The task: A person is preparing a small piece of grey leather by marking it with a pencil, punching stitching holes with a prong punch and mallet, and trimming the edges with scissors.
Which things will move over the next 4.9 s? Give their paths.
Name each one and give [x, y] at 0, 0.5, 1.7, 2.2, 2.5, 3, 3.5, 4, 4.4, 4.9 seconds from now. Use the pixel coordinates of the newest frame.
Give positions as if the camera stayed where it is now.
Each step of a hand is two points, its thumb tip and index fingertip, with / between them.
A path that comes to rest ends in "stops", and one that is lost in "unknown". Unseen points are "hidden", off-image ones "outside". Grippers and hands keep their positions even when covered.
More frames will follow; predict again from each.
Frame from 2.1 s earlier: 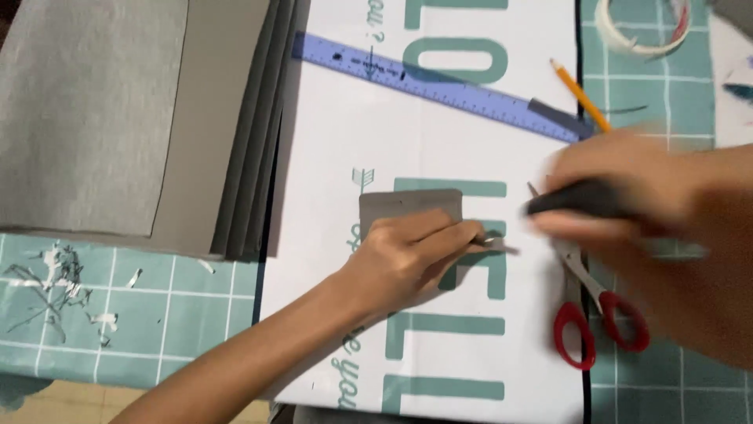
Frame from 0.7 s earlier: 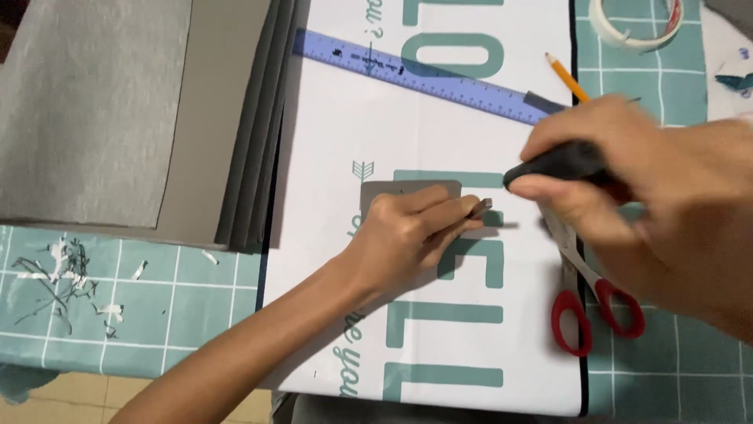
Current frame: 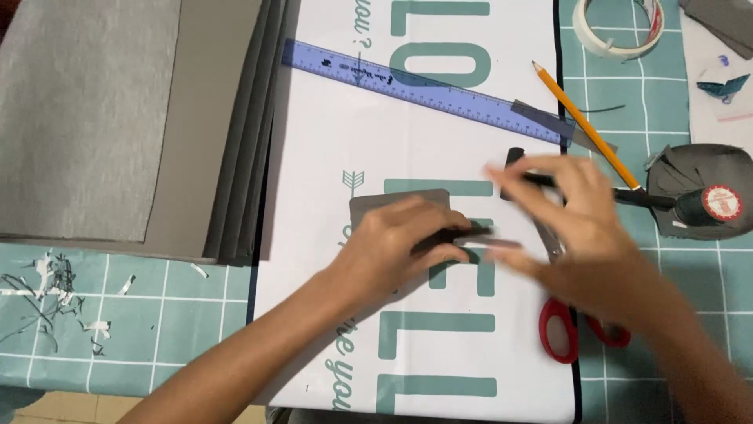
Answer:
small grey leather piece: [400, 210] [404, 214] [401, 204] [406, 204] [409, 201] [404, 203] [401, 204] [414, 215] [426, 265] [434, 287]
metal prong punch: [473, 232] [481, 220] [488, 214] stops
left hand: [470, 259]/[468, 226] [451, 286]/[437, 239] [433, 249]/[441, 227] [436, 246]/[443, 227] [435, 241]/[445, 225] [431, 238]/[443, 224] [428, 238]/[440, 223] [427, 230]/[417, 180] [434, 231]/[438, 220] [447, 245]/[444, 258]
right hand: [493, 260]/[486, 170] [466, 225]/[460, 224] [490, 226]/[505, 181] [694, 175]/[696, 171] [747, 225]/outside [712, 229]/[731, 211] unknown

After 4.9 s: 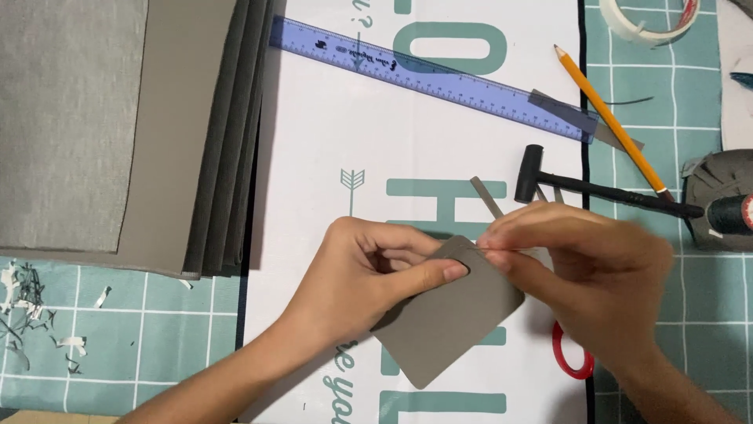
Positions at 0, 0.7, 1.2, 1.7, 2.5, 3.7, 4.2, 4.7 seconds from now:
small grey leather piece: [447, 313] [441, 298] [439, 297] [436, 300] [420, 283] [424, 278] [421, 294] [430, 283]
sewing needle: [485, 249] [472, 243] [467, 241] [461, 241] hidden hidden [437, 243] hidden
left hand: [462, 266]/[458, 280] [451, 260]/[459, 249] [451, 256]/[462, 247] [448, 255]/[462, 241] [427, 241]/[425, 216] [425, 274]/[414, 232] [422, 255]/[418, 247] [434, 254]/[434, 248]
right hand: [492, 254]/[497, 243] [496, 243]/[497, 240] [498, 253]/[488, 242] [491, 252]/[483, 244] [451, 234]/[446, 229] [436, 232]/[441, 237] [452, 271]/[450, 238] [463, 249]/[459, 247]

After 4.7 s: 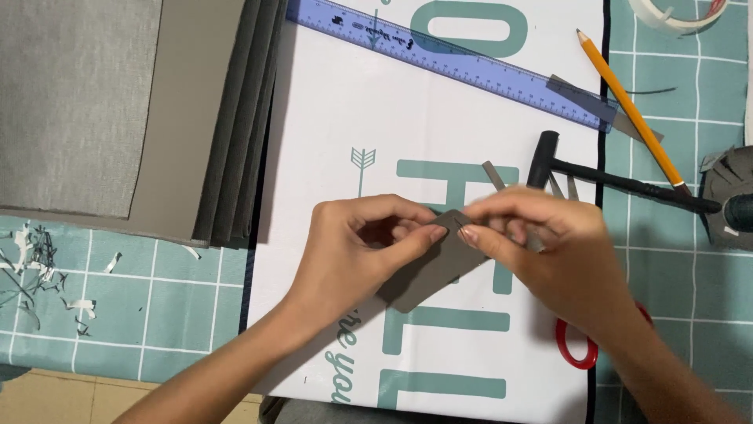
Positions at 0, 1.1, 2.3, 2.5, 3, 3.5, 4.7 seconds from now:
small grey leather piece: [435, 264] [444, 251] [457, 276] [454, 291] stops
sewing needle: hidden hidden [492, 256] [492, 246] [487, 245] [479, 242] [477, 235]
left hand: [441, 234]/[441, 228] [437, 275]/[448, 275] [461, 237]/[462, 218] [467, 244]/[469, 231] [469, 252]/[468, 240] [463, 250]/[464, 244] [471, 256]/[472, 248]
right hand: [470, 232]/[467, 230] [486, 289]/[485, 284] [491, 288]/[533, 257] [493, 270]/[513, 263] [493, 254]/[510, 258] [511, 243]/[491, 254] [492, 252]/[501, 271]

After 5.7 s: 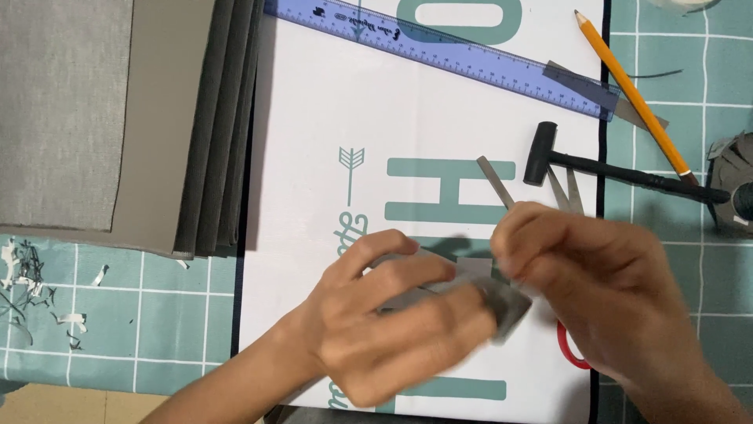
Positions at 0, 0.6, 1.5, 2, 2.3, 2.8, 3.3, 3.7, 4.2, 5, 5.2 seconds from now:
small grey leather piece: [471, 289] [445, 313] [436, 310] [478, 248] [567, 217] [586, 187] [565, 186] [568, 188] [455, 259] [447, 297] [446, 298]
sewing needle: hidden hidden hidden hidden hidden [545, 351] [526, 341] [520, 346] [510, 307] [491, 237] [489, 238]
left hand: [474, 306]/[484, 318] [458, 379]/[469, 369] [429, 361]/[452, 376] [377, 350]/[441, 348] [426, 299]/[437, 319] [394, 219]/[439, 179] [416, 262]/[438, 228] [418, 263]/[436, 229] [433, 247]/[430, 221] [450, 251]/[464, 236] [453, 253]/[468, 235]
right hand: [538, 256]/[522, 264] [591, 279]/[577, 284] [566, 280]/[553, 285] [600, 340]/[589, 346] [586, 389]/[594, 368] [563, 336]/[563, 325] [540, 340]/[541, 320] [527, 352]/[532, 327] [560, 232]/[537, 220] [506, 251]/[518, 249] [507, 253]/[516, 247]

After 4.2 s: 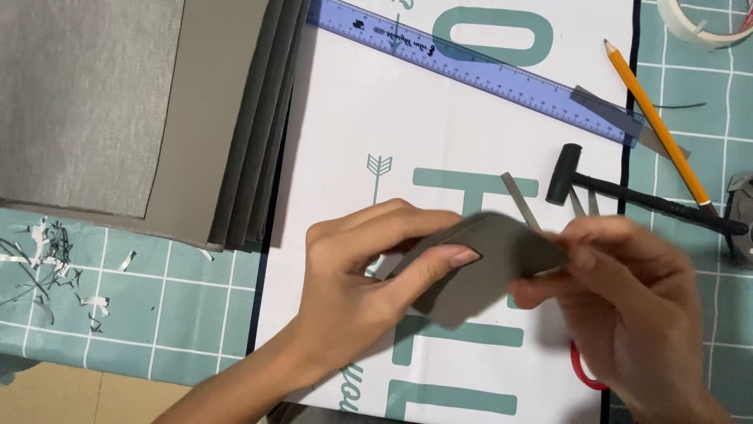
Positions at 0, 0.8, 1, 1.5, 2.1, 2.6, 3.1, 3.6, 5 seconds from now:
small grey leather piece: [482, 265] [475, 300] [474, 302] [480, 290] [525, 230] [527, 234] [557, 266] [545, 263] [544, 263]
sewing needle: [531, 316] [519, 247] [517, 248] [514, 249] hidden hidden hidden hidden hidden
left hand: [468, 250]/[465, 225] [481, 256]/[494, 243] [483, 259]/[499, 242] [477, 258]/[494, 234] [474, 249]/[510, 235] [523, 300]/[526, 255] [575, 352]/[583, 311] [578, 324]/[585, 310] [553, 302]/[548, 303]
right hand: [585, 246]/[563, 234] [532, 261]/[545, 260] [533, 263]/[543, 258] [529, 266]/[533, 261] [515, 267]/[505, 262] [524, 276]/[515, 278] [586, 293]/[583, 297] [584, 298]/[582, 303] outside/[724, 233]

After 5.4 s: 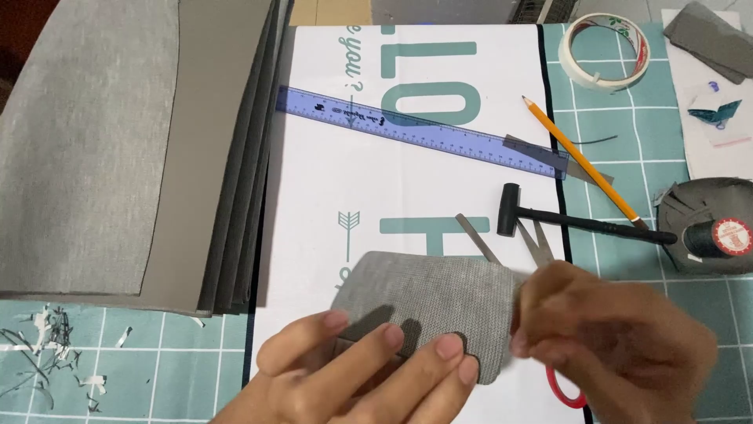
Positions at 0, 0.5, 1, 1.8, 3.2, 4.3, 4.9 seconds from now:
small grey leather piece: [429, 309] [435, 314] [444, 318] [452, 317] [423, 281] [403, 316] [384, 270]
sewing needle: hidden hidden hidden hidden [589, 292] hidden [459, 284]
yellow pencil: [584, 161] [584, 161] [584, 161] [584, 161] [584, 161] [584, 161] [575, 147]
left hand: [441, 381]/[468, 364] [433, 369]/[475, 365] [451, 397]/[480, 370] [476, 362]/[487, 363] [453, 336]/[460, 326] [394, 389]/[402, 376] [414, 300]/[413, 305]
right hand: [534, 344]/[546, 325] [519, 366]/[610, 360] [519, 367]/[604, 365] [519, 354]/[572, 354] [627, 279]/[599, 285] [588, 188]/[610, 166] [597, 177]/[609, 176]

